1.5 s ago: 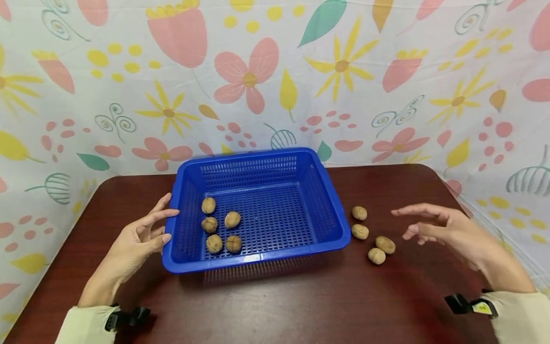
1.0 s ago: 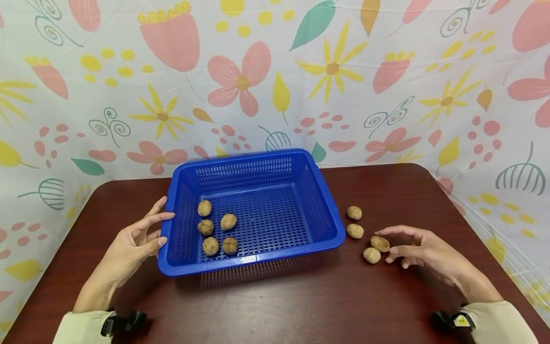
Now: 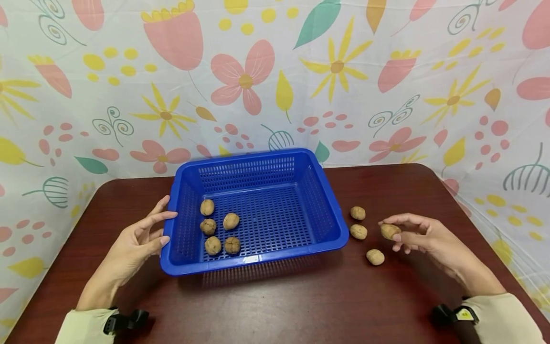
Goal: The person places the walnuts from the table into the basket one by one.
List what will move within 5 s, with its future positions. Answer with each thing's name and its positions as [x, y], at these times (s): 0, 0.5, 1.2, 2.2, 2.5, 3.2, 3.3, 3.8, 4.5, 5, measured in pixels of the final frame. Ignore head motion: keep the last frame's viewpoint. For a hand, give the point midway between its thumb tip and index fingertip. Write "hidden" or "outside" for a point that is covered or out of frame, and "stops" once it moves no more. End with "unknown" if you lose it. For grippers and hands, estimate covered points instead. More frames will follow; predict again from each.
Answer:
walnut: [390, 231] [368, 191] [262, 174] [234, 192] [229, 198] stops
right hand: [397, 229] [373, 190] [269, 172] [240, 189] [235, 197] [238, 188] [241, 179] [315, 158] [375, 197] [369, 208]

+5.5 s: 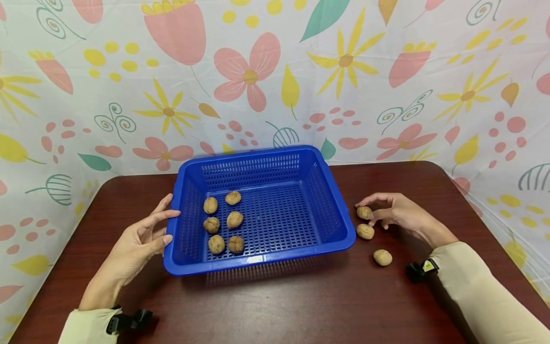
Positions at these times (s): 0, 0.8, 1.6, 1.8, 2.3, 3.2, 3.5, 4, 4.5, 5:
walnut: [364, 212] [355, 179] [258, 176] [248, 182] [244, 210] [260, 238] stops
right hand: [372, 211] [362, 176] [266, 174] [256, 181] [250, 210] [266, 238] [268, 238] [272, 199] [360, 194] [403, 239]

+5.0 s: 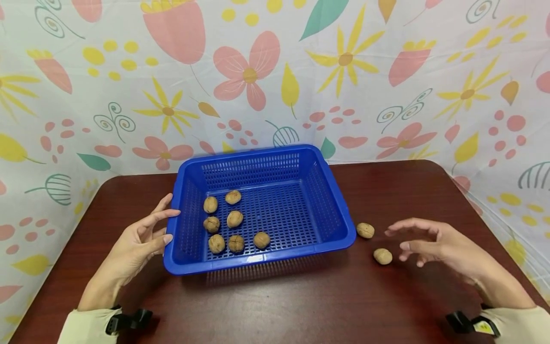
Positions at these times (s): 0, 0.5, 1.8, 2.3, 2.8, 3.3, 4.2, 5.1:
walnut: [382, 256] [382, 256] [377, 207] [306, 159] [259, 158] [249, 189] [259, 213] [258, 215]
right hand: [403, 238] [395, 253] [383, 204] [313, 158] [266, 156] [254, 187] [265, 213] [282, 174]

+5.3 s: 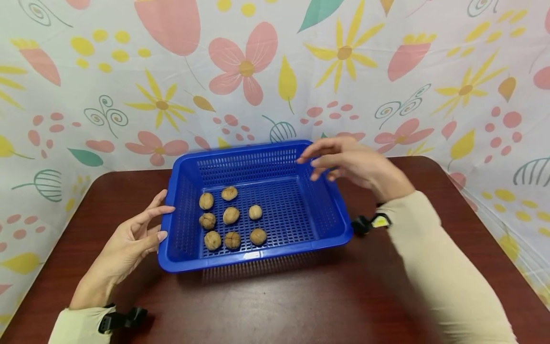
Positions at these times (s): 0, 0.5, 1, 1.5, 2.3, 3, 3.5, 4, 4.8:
walnut: [362, 226] [362, 226] [362, 226] [362, 226] [370, 200] [298, 149] [257, 161] [251, 176] [254, 189]
right hand: [315, 162] [382, 205] [379, 226] [366, 226] [375, 197] [304, 146] [264, 157] [257, 173] [260, 187]

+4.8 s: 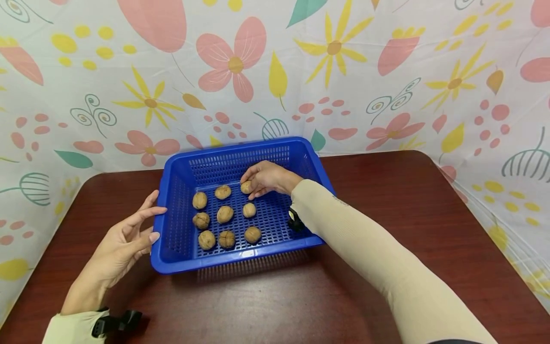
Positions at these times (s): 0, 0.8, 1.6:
right hand: [253, 185] [252, 184] [258, 163]

